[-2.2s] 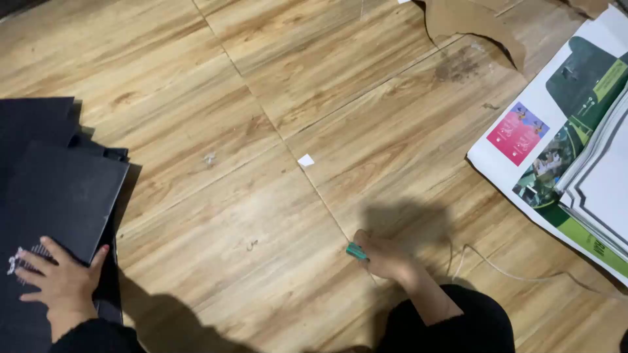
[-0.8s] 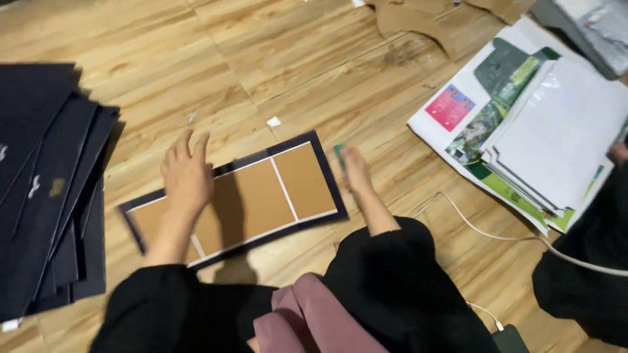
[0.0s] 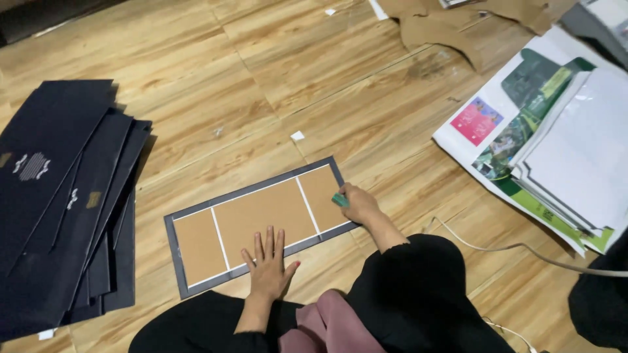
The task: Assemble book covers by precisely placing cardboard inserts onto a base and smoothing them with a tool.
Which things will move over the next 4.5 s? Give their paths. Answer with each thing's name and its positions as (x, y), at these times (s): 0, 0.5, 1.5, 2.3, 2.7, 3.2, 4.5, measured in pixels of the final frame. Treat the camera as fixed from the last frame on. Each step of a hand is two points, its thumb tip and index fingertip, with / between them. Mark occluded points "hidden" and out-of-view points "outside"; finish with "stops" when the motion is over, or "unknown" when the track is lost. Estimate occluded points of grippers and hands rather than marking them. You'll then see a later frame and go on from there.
green smoothing tool: (341, 200) (331, 175) (326, 250) (314, 267) (304, 276) (304, 273) (310, 280)
black book cover with cardboard inserts: (263, 224) (263, 227) (260, 199) (258, 211) (259, 215) (259, 212) (254, 210)
left hand: (298, 261)/(281, 230) (266, 271)/(230, 270) (296, 273)/(283, 249) (291, 295)/(276, 300) (307, 308)/(280, 307) (298, 308)/(283, 308) (284, 218)/(275, 217)
right hand: (347, 210)/(342, 194) (329, 188)/(329, 164) (305, 262)/(312, 242) (325, 275)/(313, 265) (317, 285)/(307, 273) (314, 286)/(304, 272) (323, 177)/(329, 164)

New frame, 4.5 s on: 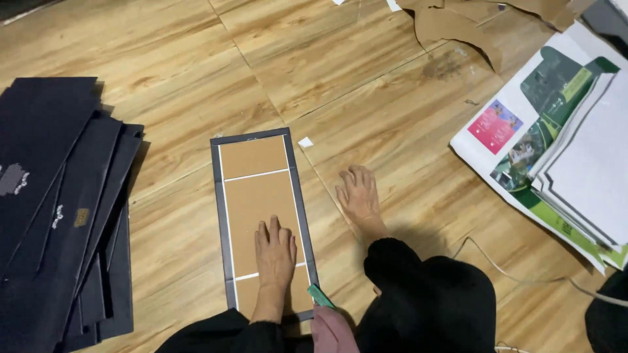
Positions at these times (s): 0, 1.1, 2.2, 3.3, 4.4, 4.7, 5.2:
green smoothing tool: (320, 297) (320, 297) (320, 297) (320, 297) (302, 234) (288, 172) (293, 199)
black book cover with cardboard inserts: (261, 224) (236, 184) (236, 184) (265, 225) (267, 217) stops
left hand: (295, 235)/(284, 234) (313, 107)/(304, 95) (330, 61)/(314, 37) (290, 288)/(268, 255) (300, 308)/(284, 270) (296, 305)/(280, 267) (298, 303)/(281, 264)
right hand: (336, 189)/(341, 175) (334, 87)/(339, 87) (325, 49)/(343, 29) (344, 249)/(355, 228) (308, 245)/(306, 239) (295, 176)/(292, 171) (299, 204)/(295, 199)

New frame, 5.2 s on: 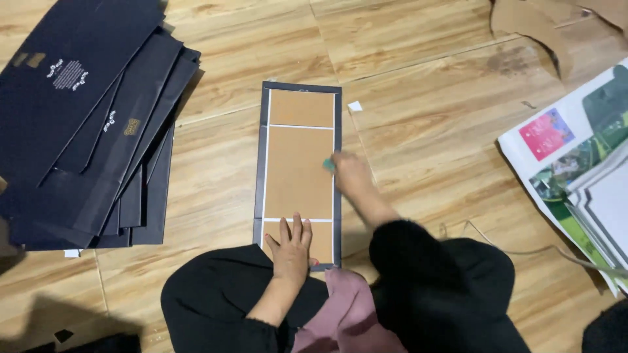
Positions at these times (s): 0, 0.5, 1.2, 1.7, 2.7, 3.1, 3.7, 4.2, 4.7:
green smoothing tool: (330, 165) (335, 284) (369, 232) (523, 103) (362, 189) (353, 144) (365, 233) (385, 199) (384, 197)
black book cover with cardboard inserts: (299, 174) (303, 177) (316, 140) (281, 174) (275, 194) (274, 195) (276, 189) (281, 211) (295, 190)
left hand: (316, 263)/(307, 223) (286, 231)/(258, 211) (281, 153)/(280, 139) (313, 199)/(305, 164) (348, 232)/(341, 201) (352, 230)/(340, 199) (343, 234)/(342, 208) (344, 278)/(330, 238) (280, 231)/(274, 225)
right hand: (336, 170)/(334, 164) (342, 285)/(335, 276) (368, 240)/(367, 227) (522, 105)/(520, 84) (367, 198)/(367, 191) (358, 154)/(358, 143) (374, 238)/(369, 230) (383, 203)/(384, 190) (370, 203)/(386, 208)

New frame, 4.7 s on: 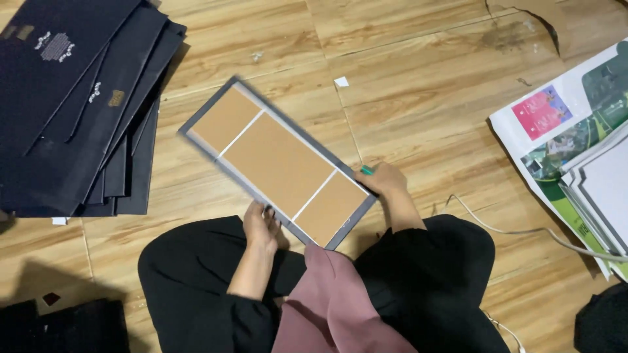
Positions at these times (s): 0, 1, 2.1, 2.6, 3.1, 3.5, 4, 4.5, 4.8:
green smoothing tool: (367, 171) (338, 197) (343, 149) (343, 154) (350, 220) (384, 189) (411, 198) stops
black book cover with cardboard inserts: (279, 164) (301, 131) (250, 162) (247, 160) (249, 187) (252, 169) (264, 169) (273, 134) (283, 184)
left hand: (263, 205)/(259, 200) (263, 188)/(251, 183) (318, 207)/(301, 176) (318, 204)/(301, 174) (301, 198)/(286, 171) (176, 184)/(148, 181) (175, 190)/(159, 195) (171, 177)/(161, 159) (186, 188)/(177, 173)
right hand: (352, 177)/(370, 183) (330, 214)/(336, 196) (347, 157)/(348, 148) (346, 161)/(344, 150) (358, 231)/(353, 220) (384, 202)/(386, 187) (358, 180)/(365, 178) (377, 167)/(383, 155) (382, 167)/(388, 156)

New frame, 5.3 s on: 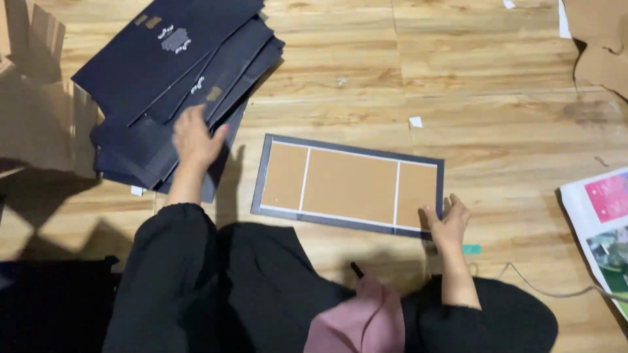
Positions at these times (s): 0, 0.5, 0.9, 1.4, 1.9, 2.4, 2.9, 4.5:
black book cover with cardboard inserts: (350, 185) (346, 165) (340, 163) (344, 166) (356, 200) (356, 200) (366, 187) (358, 205)
black book cover with white flap: (174, 41) (174, 41) (174, 41) (168, 20) (299, 84) (349, 154) (428, 140) (466, 147)
left hand: (224, 128)/(203, 108) (235, 115)/(204, 91) (199, 108)/(194, 94) (145, 52)/(148, 56) (229, 79)/(230, 77) (378, 239)/(375, 234) (268, 180)/(246, 171) (281, 198)/(249, 151)
right hand: (427, 204)/(453, 194) (399, 197)/(416, 183) (392, 199)/(406, 182) (392, 201)/(403, 185) (400, 191)/(381, 195) (397, 213)/(405, 210) (516, 189)/(520, 189) (429, 200)/(424, 193)

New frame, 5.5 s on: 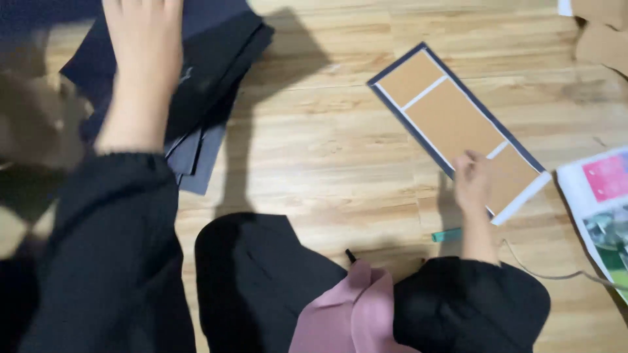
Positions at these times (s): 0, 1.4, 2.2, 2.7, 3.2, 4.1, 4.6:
black book cover with white flap: (456, 127) (358, 196) (330, 179) (331, 171) (318, 170) (341, 172) (333, 172)
right hand: (460, 157)/(470, 151) (350, 248)/(348, 225) (431, 187)/(438, 176) (582, 192)/(598, 189) outside (445, 163)/(434, 142) (450, 205)/(433, 188)

